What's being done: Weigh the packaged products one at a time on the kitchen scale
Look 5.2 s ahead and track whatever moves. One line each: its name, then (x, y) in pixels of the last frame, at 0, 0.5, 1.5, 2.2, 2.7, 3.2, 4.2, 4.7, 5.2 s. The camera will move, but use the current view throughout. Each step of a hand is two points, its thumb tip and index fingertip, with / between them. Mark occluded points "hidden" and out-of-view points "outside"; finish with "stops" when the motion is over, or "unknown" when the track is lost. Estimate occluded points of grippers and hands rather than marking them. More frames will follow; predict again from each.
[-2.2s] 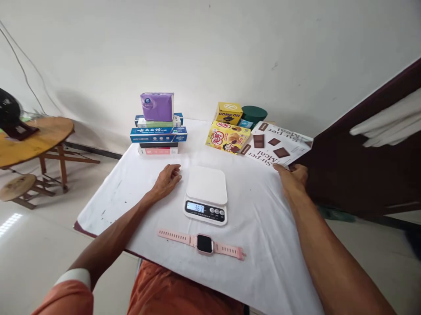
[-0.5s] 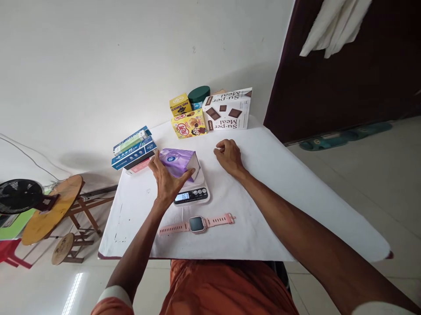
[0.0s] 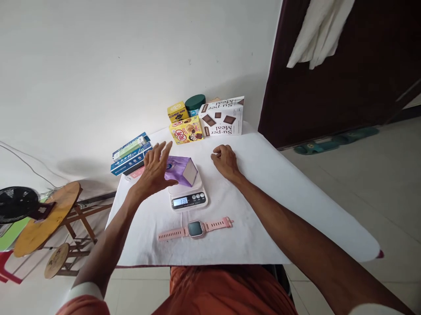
purple tissue pack: (180, 171) (183, 116) (189, 134) stops
long blue toothpaste box: (130, 161) (130, 161) (130, 161) (130, 161) (130, 161) (134, 160) (185, 173) (185, 173) (204, 143)
left hand: (176, 181)/(173, 143) (178, 132)/(175, 114) (190, 138)/(187, 126) unknown

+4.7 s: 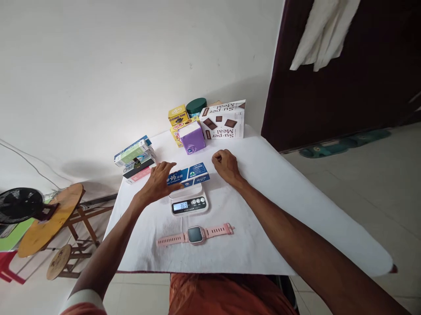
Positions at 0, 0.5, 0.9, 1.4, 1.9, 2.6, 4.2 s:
long blue toothpaste box: (185, 177) (204, 147) (219, 144) (217, 150) stops
light green toothpaste box: (133, 153) (133, 153) (133, 153) (128, 156) (136, 153) (156, 155) (212, 135)
left hand: (181, 184)/(178, 167) (205, 156)/(204, 145) (221, 151)/(222, 143) (150, 159)/(148, 150) (137, 160)/(133, 152) (155, 166)/(152, 152) (203, 148)/(201, 136)

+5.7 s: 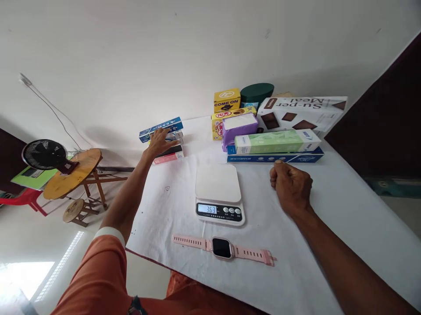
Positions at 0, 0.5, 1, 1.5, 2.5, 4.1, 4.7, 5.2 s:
white and blue soap box: (173, 137) (174, 137) (173, 139) (175, 138) (182, 132) (296, 124) (311, 127) (302, 129)
white and yellow soap box: hidden hidden hidden hidden hidden (167, 142) (167, 142) (154, 143)
left hand: (176, 141)/(170, 129) (176, 148)/(172, 133) (174, 151)/(172, 135) (180, 147)/(176, 135) (181, 130)/(179, 124) (292, 139)/(301, 114) (306, 145)/(315, 118) (161, 142)/(148, 139)

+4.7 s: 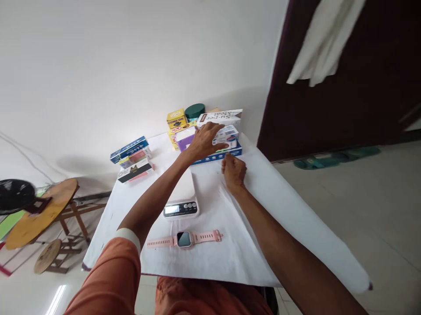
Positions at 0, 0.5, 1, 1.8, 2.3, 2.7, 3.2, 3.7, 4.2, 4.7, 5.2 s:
white and yellow soap box: (127, 163) (122, 164) (125, 163) (138, 155) (177, 183) (176, 183) (181, 155) (198, 141) (195, 144) stops
black and white toothpaste box: (135, 171) (135, 171) (135, 171) (135, 171) (135, 171) (135, 171) (135, 171) (135, 171) (136, 168) (137, 170) (169, 183)
left hand: (223, 146)/(223, 128) (131, 162)/(119, 161) (131, 162)/(124, 163) (143, 159)/(141, 145) (183, 189)/(187, 174) (179, 186)/(178, 169) (181, 164)/(180, 152) (196, 148)/(197, 137) (141, 169)/(138, 161) (135, 175)/(134, 170) (163, 188)/(163, 178)

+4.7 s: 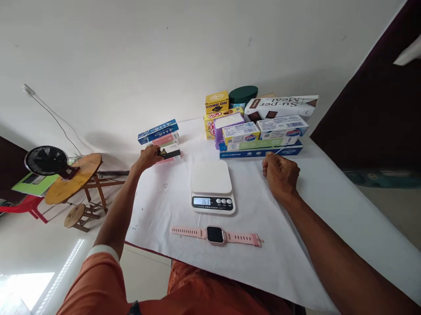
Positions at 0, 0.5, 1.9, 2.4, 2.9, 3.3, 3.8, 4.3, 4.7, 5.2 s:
black and white toothpaste box: (166, 153) (211, 173) (256, 113) (259, 111) (249, 112) stops
pink toothpaste box: (166, 161) (166, 161) (166, 161) (166, 161) (166, 161) (166, 155) (163, 159) (218, 171) (214, 173) (230, 148)
left hand: (161, 158)/(160, 153) (196, 176)/(196, 166) (230, 125)/(231, 112) (239, 122)/(243, 108) (174, 136)/(172, 126) (167, 162)/(166, 152) (164, 161)/(161, 157) (205, 180)/(212, 164) (207, 182)/(213, 158) (224, 160)/(224, 145)
right hand: (267, 154)/(264, 168) (270, 152)/(265, 167) (273, 149)/(268, 164) (275, 148)/(270, 163) (271, 151)/(265, 165) (269, 152)/(264, 168) (269, 151)/(264, 166) stops

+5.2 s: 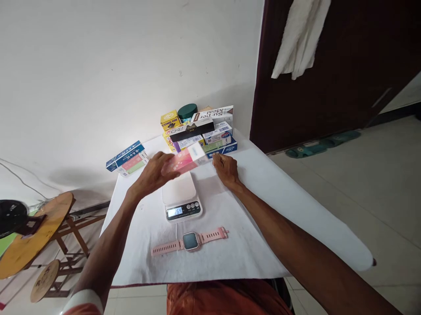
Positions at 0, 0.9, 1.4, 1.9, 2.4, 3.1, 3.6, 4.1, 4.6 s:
pink toothpaste box: (182, 161) (203, 132) (199, 135) stops
blue toothpaste box with white characters: (125, 156) (125, 156) (125, 156) (125, 156) (127, 154) (141, 170) (181, 183) (181, 182) (260, 165)
left hand: (179, 172)/(178, 159) (194, 140)/(193, 132) (177, 149)/(171, 136) (136, 173)/(128, 166) (131, 159)/(122, 151) (138, 180)/(135, 167) (173, 194)/(174, 179) (173, 189)/(174, 179) (240, 173)/(239, 160)
right hand: (214, 153)/(216, 166) (215, 154)/(215, 166) (209, 158)/(213, 171) (208, 160)/(212, 172) (208, 159)/(213, 172) (209, 159)/(212, 171) (210, 157)/(213, 169) (214, 167)/(223, 176) (226, 199)/(232, 211)

